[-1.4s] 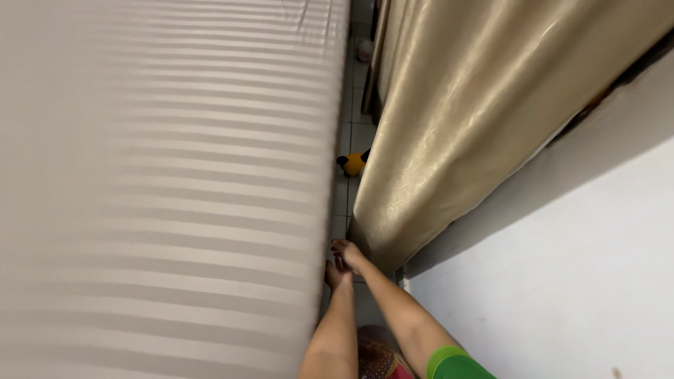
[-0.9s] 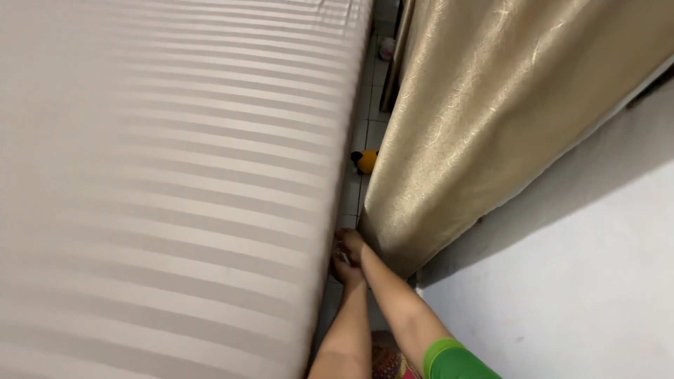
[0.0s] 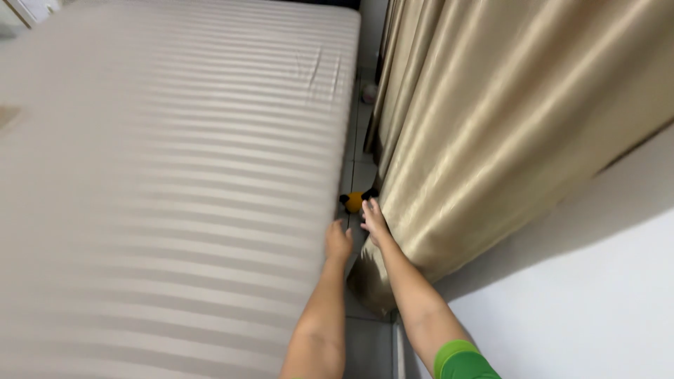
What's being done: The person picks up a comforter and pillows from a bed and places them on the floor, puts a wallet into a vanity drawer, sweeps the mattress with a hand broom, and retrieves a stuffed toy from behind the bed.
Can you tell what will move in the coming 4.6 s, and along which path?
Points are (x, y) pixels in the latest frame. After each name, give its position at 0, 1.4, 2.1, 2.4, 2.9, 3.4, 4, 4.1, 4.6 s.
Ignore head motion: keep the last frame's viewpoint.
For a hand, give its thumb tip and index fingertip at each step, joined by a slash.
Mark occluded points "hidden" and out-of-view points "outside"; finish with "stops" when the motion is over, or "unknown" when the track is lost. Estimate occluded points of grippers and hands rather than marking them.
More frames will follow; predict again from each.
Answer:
panda plush toy with yellow outfit: (356, 202) (356, 202) (356, 202) (356, 202) (356, 202) hidden hidden hidden (359, 270)
left hand: (349, 227)/(339, 218) (342, 205)/(333, 200) (338, 204)/(339, 205) (331, 208)/(330, 187) (338, 228)/(337, 211) (354, 238)/(352, 226) (351, 253)/(346, 245) (352, 258)/(346, 252) (361, 298)/(352, 291)
right hand: (364, 201)/(370, 198) (337, 184)/(339, 191) (339, 193)/(341, 197) (328, 185)/(327, 187) (331, 211)/(326, 222) (334, 228)/(329, 233) (337, 248)/(335, 249) (341, 255)/(338, 254) (359, 288)/(369, 269)

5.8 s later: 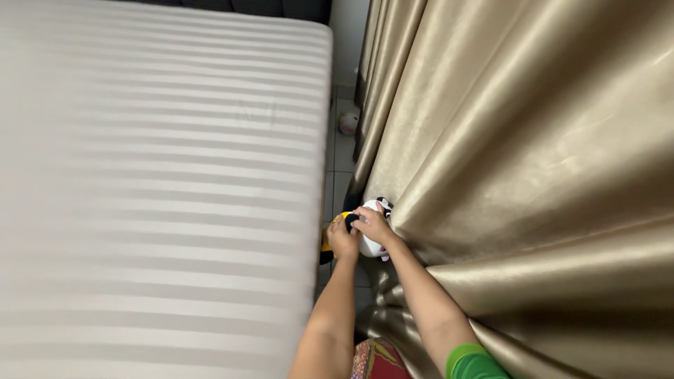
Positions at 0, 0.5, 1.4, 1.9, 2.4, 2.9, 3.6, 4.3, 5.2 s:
panda plush toy with yellow outfit: (359, 228) (372, 161) (399, 102) (397, 108) (363, 88) (334, 74) (349, 87) (359, 113) (361, 113)
small white and pink plush toy: (349, 123) (349, 123) (349, 123) (349, 123) (349, 123) (349, 123) (349, 123) (349, 123) (359, 160)
left hand: (356, 227)/(343, 215) (347, 169)/(341, 171) (363, 125)/(360, 118) (360, 134)/(362, 132) (329, 138)/(331, 137) (322, 127)/(312, 125) (330, 128)/(321, 127) (343, 146)/(338, 147) (345, 144)/(339, 143)
right hand: (353, 222)/(354, 218) (400, 141)/(392, 148) (375, 105)/(382, 93) (391, 100)/(391, 109) (384, 102)/(384, 105) (350, 141)/(353, 144) (348, 161)/(352, 156) (357, 181)/(370, 181) (346, 177)/(345, 179)

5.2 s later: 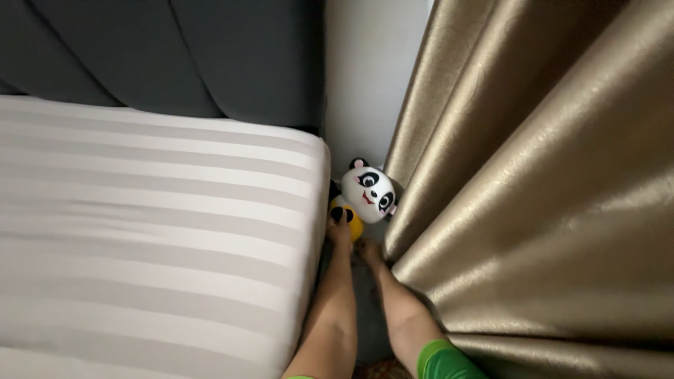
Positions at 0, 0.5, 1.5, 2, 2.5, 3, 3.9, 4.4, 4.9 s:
panda plush toy with yellow outfit: (359, 202) (374, 190) (368, 154) (386, 114) (379, 160) (398, 164) (141, 195) outside outside
small white and pink plush toy: (364, 253) (370, 249) (382, 199) (406, 152) (429, 175) (506, 183) hidden hidden hidden
left hand: (343, 208)/(336, 205) (354, 196)/(352, 194) (354, 161)/(347, 159) (362, 109)/(355, 103) (355, 177)/(350, 171) (371, 188)/(371, 181) (129, 263)/(133, 241) outside outside
right hand: (350, 243)/(349, 242) (350, 247)/(350, 244) (387, 188)/(392, 190) (408, 149)/(402, 152) (421, 177)/(416, 180) (463, 192)/(459, 184) (314, 158)/(303, 155) outside/(32, 261) outside

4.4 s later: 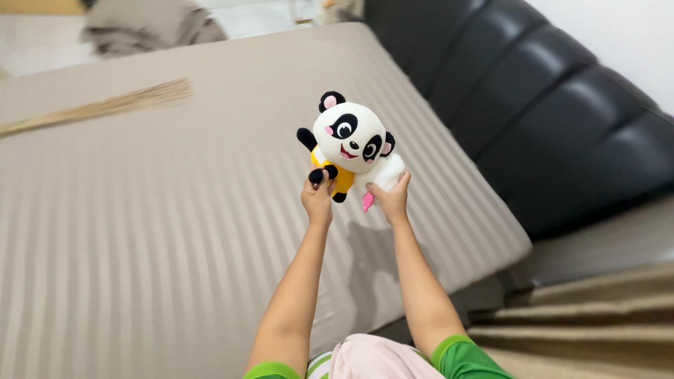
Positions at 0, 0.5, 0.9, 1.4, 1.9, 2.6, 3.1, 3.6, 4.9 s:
panda plush toy with yellow outfit: (343, 147) (221, 160) (64, 202) outside outside outside outside outside outside
small white and pink plush toy: (380, 178) (270, 176) (137, 205) (52, 206) (18, 205) outside outside outside outside
left hand: (324, 174)/(323, 168) (209, 190)/(210, 185) (55, 239)/(56, 233) outside outside outside outside outside outside
right hand: (368, 183)/(395, 165) (262, 185)/(283, 160) (125, 215)/(149, 185) (40, 223)/(66, 187) (1, 225)/(28, 187) outside outside outside outside

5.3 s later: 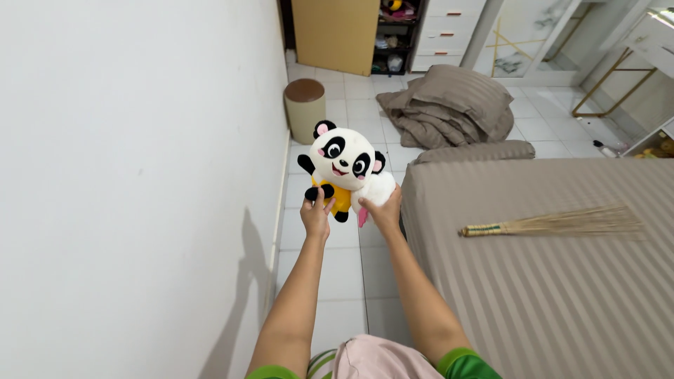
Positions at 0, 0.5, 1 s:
panda plush toy with yellow outfit: (339, 171) (344, 121) (365, 79)
small white and pink plush toy: (374, 192) (373, 139) (388, 96)
left hand: (320, 190)/(322, 188) (328, 136)/(329, 135) (348, 89)/(350, 91)
right hand: (360, 200)/(390, 181) (360, 143)/(385, 127) (379, 100)/(400, 90)

